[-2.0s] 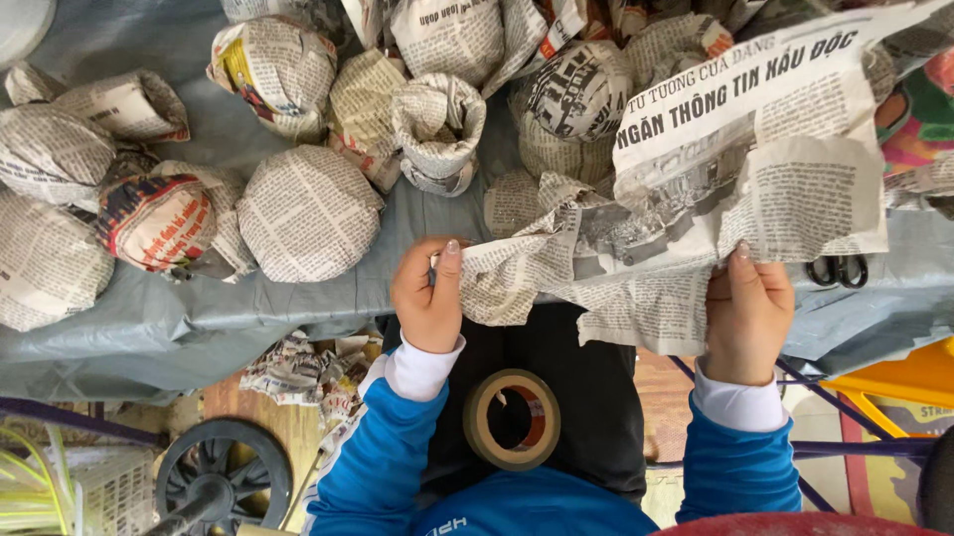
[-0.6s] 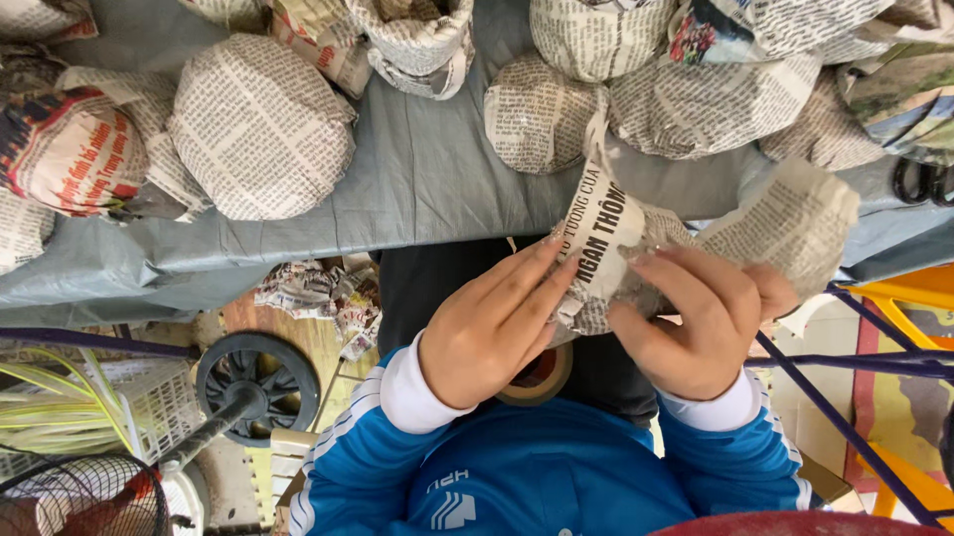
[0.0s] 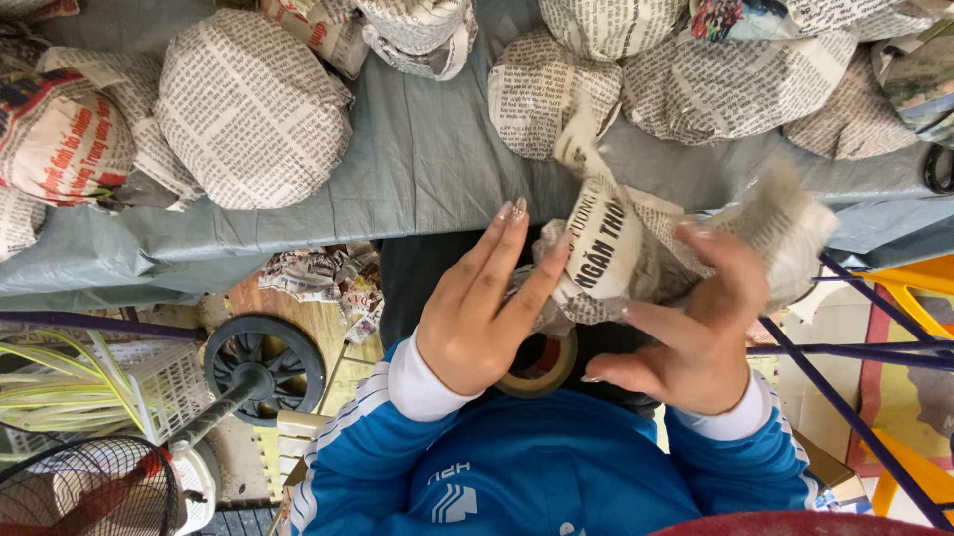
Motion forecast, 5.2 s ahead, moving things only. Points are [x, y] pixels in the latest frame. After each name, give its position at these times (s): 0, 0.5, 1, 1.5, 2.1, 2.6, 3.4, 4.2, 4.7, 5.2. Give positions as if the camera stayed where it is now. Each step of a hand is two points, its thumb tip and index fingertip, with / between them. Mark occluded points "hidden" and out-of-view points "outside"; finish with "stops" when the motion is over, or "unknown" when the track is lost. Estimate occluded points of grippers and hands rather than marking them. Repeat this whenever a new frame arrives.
torn newspaper sheet: [648, 253] [650, 272] [652, 278] [660, 284] [659, 287] [661, 289] [673, 292] [657, 283] [673, 267] [654, 281]
left hand: [538, 279]/[556, 239] [551, 307]/[542, 287] [546, 314]/[528, 312] [579, 358]/[534, 331] [570, 352]/[564, 336] [569, 354]/[567, 335] [596, 388]/[560, 336] [596, 348]/[572, 335] [599, 380]/[603, 342] [562, 437]/[538, 375]
right hand: [580, 356]/[632, 292] [666, 270]/[686, 263] [616, 331]/[621, 337] [630, 381]/[623, 370] [626, 362]/[612, 362] [633, 361]/[621, 349] [629, 381]/[620, 384] [630, 368]/[630, 322] [616, 373]/[617, 338] [650, 340]/[636, 310]

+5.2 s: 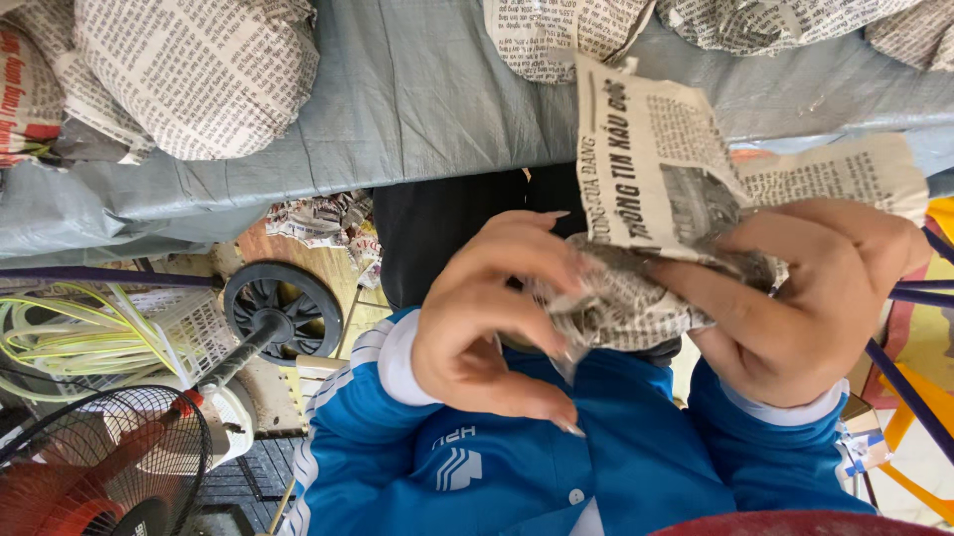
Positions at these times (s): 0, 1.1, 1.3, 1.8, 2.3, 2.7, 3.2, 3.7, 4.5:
torn newspaper sheet: [686, 231] [695, 198] [695, 199] [717, 209] [716, 230] [633, 211] [600, 222] [576, 265] [349, 338]
left hand: [573, 404]/[547, 343] [565, 261]/[575, 189] [571, 270]/[590, 211] [550, 254]/[571, 201] [511, 263]/[540, 202] [446, 225]/[458, 177] [501, 232]/[443, 168] [389, 238]/[357, 180] [87, 444]/[53, 406]
right hand: [675, 294]/[661, 263] [680, 253]/[709, 211] [664, 274]/[673, 256] [719, 253]/[746, 234] [789, 255]/[824, 215] [863, 172]/outside [711, 160]/[748, 141] [819, 260]/[737, 158] [534, 266]/[526, 254]

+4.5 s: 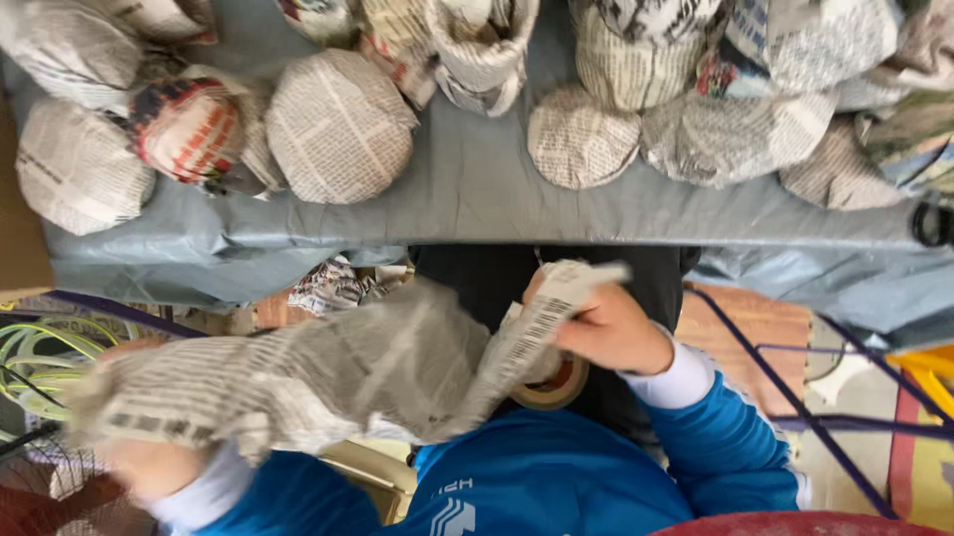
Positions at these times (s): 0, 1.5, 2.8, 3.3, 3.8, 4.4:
torn newspaper sheet: [373, 365] [622, 204] [600, 193] [600, 193] [600, 193] [603, 171]
left hand: [126, 415]/[109, 377] [378, 125]/[364, 95] unknown
right hand: [537, 335]/[531, 325] [687, 226]/[694, 201] unknown

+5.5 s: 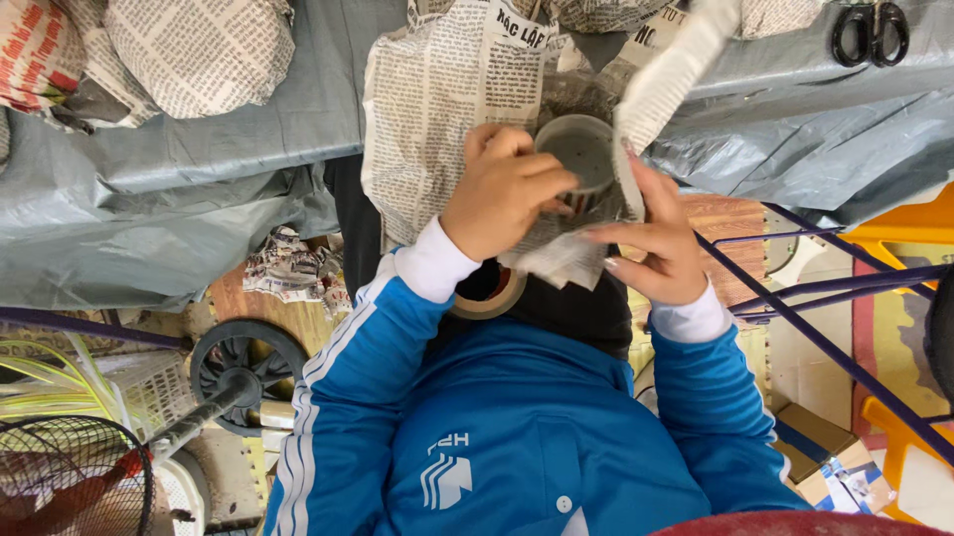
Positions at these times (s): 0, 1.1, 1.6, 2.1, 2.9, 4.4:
torn newspaper sheet: [522, 104] [578, 157] [578, 150] [583, 157] [589, 130] [583, 220]
left hand: [565, 206]/[569, 187] [512, 248]/[502, 244] [595, 276]/[594, 213] [554, 257]/[561, 241] [552, 193]/[552, 193] [591, 321]/[559, 186]
right hand: [612, 264]/[599, 233] [582, 182]/[591, 160] [578, 246]/[584, 161] [606, 176]/[599, 149] [583, 257]/[595, 155] [609, 249]/[594, 238]

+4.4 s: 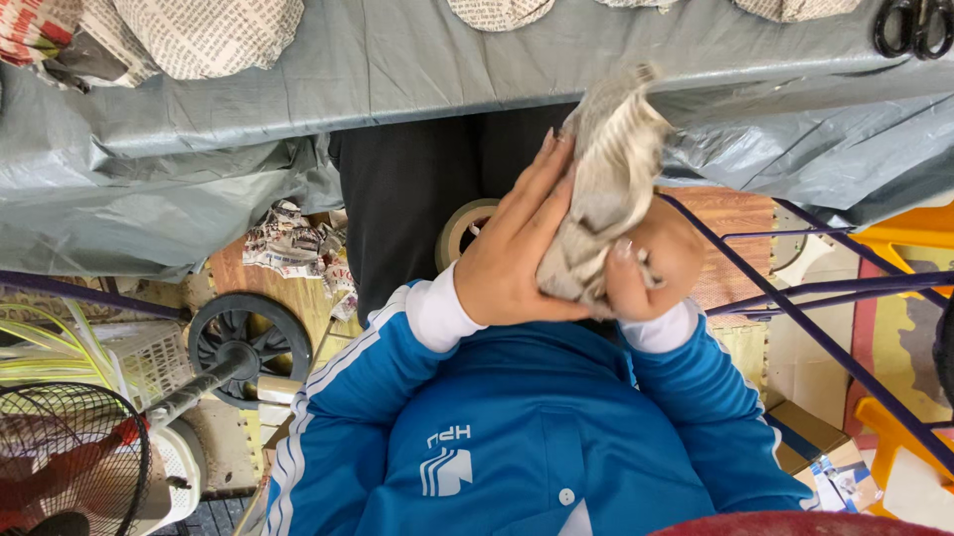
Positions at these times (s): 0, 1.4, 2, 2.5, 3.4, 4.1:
torn newspaper sheet: [604, 208] [551, 235] [547, 241] [559, 249] [601, 254] [582, 247]
left hand: [597, 312]/[574, 172] [529, 239]/[518, 192] [514, 214]/[533, 194] [547, 209]/[533, 214] [574, 246]/[583, 172] [595, 277]/[612, 194]
right hand: [620, 240]/[606, 227] [632, 276]/[642, 183] [546, 268]/[553, 181] [564, 235]/[577, 200] [651, 228]/[636, 207] [614, 254]/[612, 247]

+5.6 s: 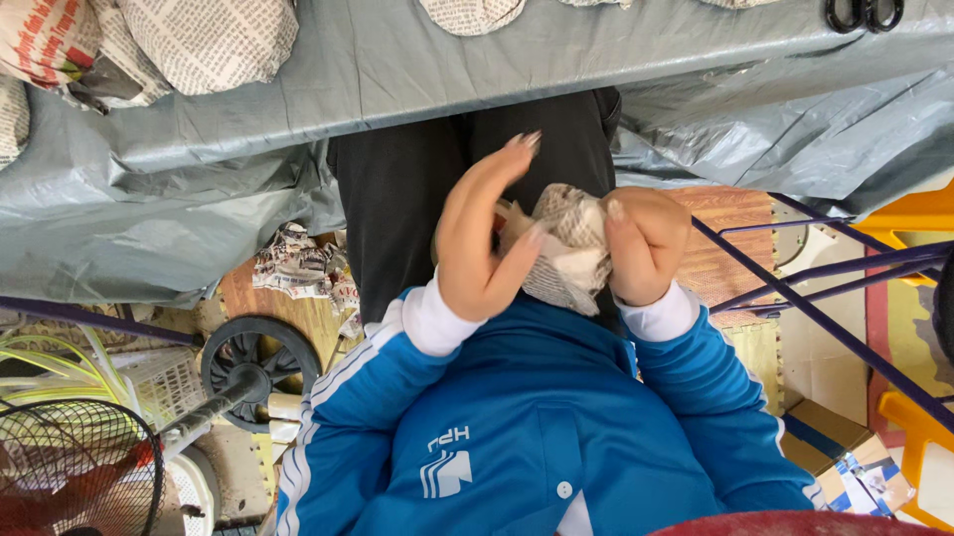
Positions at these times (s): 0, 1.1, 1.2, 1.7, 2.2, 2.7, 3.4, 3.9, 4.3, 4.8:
torn newspaper sheet: [560, 247] [571, 253] [572, 256] [546, 270] [558, 275] [552, 264] [544, 264] [602, 219] [578, 247] [545, 250]
left hand: [544, 245]/[527, 170] [578, 286]/[579, 197] [580, 279]/[580, 200] [553, 233]/[540, 234] [537, 224]/[517, 257] [533, 203]/[522, 245] [539, 196]/[521, 232] [586, 265]/[580, 179] [581, 239]/[594, 188] [548, 207]/[529, 223]
right hand: [611, 209]/[619, 233] [601, 207]/[597, 233] [598, 215]/[586, 237] [566, 227]/[569, 250] [622, 260]/[611, 209] [555, 292]/[557, 220] [551, 249]/[553, 235] [666, 180]/[642, 192] [620, 211]/[606, 212] [562, 201]/[554, 214]

